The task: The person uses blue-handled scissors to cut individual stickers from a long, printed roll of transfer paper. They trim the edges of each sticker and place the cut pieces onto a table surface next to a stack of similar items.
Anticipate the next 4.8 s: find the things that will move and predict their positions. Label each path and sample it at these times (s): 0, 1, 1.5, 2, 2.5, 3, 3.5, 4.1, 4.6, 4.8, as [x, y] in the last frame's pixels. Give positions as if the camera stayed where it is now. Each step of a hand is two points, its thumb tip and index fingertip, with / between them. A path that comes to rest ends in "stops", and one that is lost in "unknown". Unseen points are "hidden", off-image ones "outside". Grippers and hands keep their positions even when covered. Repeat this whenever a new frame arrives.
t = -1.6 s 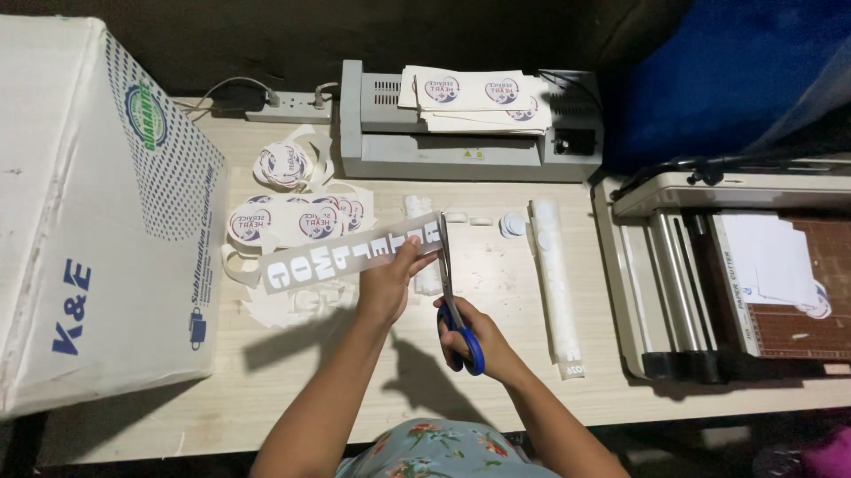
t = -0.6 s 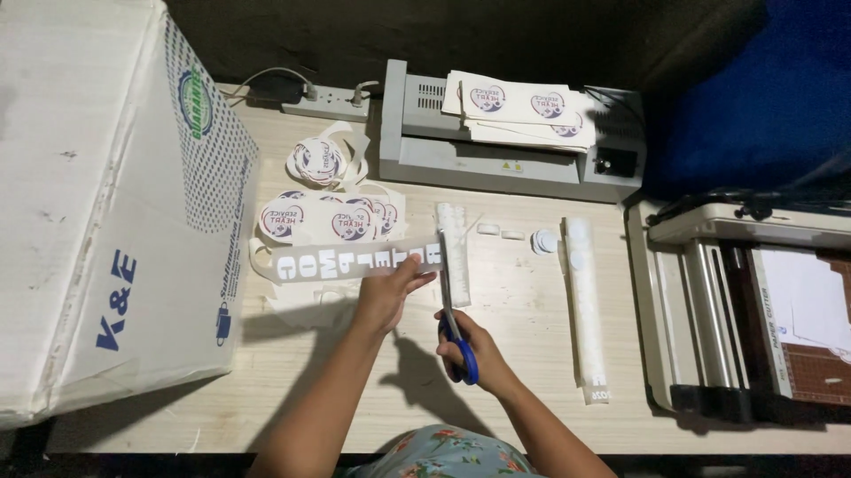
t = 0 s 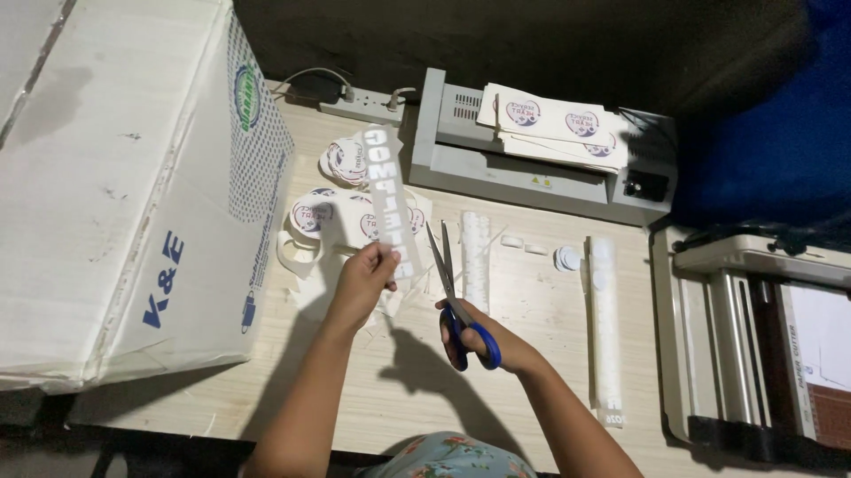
blue-handled scissors: [456, 308] [450, 320] [459, 318] [470, 320] [466, 322] [478, 315] [485, 313] [490, 309] [492, 302] [484, 299]
transfer strip lettered COMPLETER: [391, 203] [422, 208] [440, 220] [455, 229] [454, 227] [477, 236] [478, 249] [484, 263] [482, 273] [470, 277]
left hand: [400, 258]/[405, 261] [425, 234]/[424, 235] [440, 248]/[437, 255] [455, 264]/[453, 268] [455, 269]/[454, 274] [463, 288]/[464, 290] [469, 300]/[467, 301] [469, 314]/[469, 319] [464, 321]/[464, 325] [457, 329]/[462, 325]
right hand: [472, 331]/[434, 307] [436, 338]/[434, 318] [457, 337]/[441, 312] [467, 338]/[450, 314] [453, 336]/[448, 317] [471, 330]/[458, 317] [472, 322]/[464, 306] [480, 317]/[468, 305] [487, 309]/[477, 296] [473, 308]/[468, 295]

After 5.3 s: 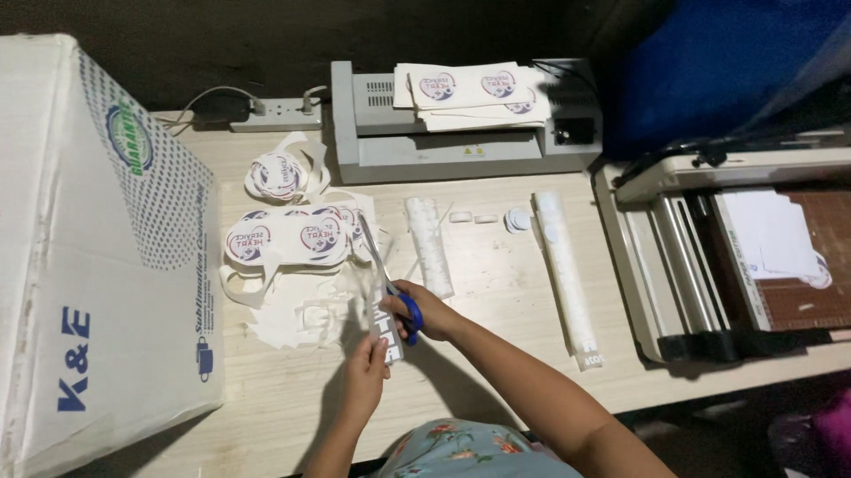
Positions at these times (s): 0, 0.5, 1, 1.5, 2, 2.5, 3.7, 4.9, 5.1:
blue-handled scissors: [391, 287] [475, 264] [515, 275] [493, 265] [469, 260] [521, 261] [586, 274] [534, 215] [544, 216]
transfer strip lettered COMPLETER: [380, 316] [445, 269] [489, 269] [475, 265] [437, 241] [437, 239] [444, 243] stops
long transfer strip with round logo and lettering: [568, 280] [568, 280] [568, 280] [568, 280] [568, 280] [568, 280] [574, 295] [446, 311] [449, 306]
thin translucent film offcut: [437, 227] [437, 231] [436, 234] [381, 266] [355, 290] stops
left hand: [386, 342]/[391, 344] [435, 297]/[437, 297] [422, 256]/[414, 254] [372, 284]/[362, 279] [436, 273]/[426, 279] [427, 253]/[403, 255] [501, 302]/[481, 279] [451, 268]/[465, 289] [424, 264]/[477, 292]
right hand: [381, 300]/[378, 298] [454, 287]/[461, 262] [495, 288]/[506, 272] [477, 281]/[484, 263] [453, 281]/[458, 261] [501, 280]/[518, 259] [566, 278]/[579, 268] [510, 238]/[519, 211] [514, 240]/[524, 213]

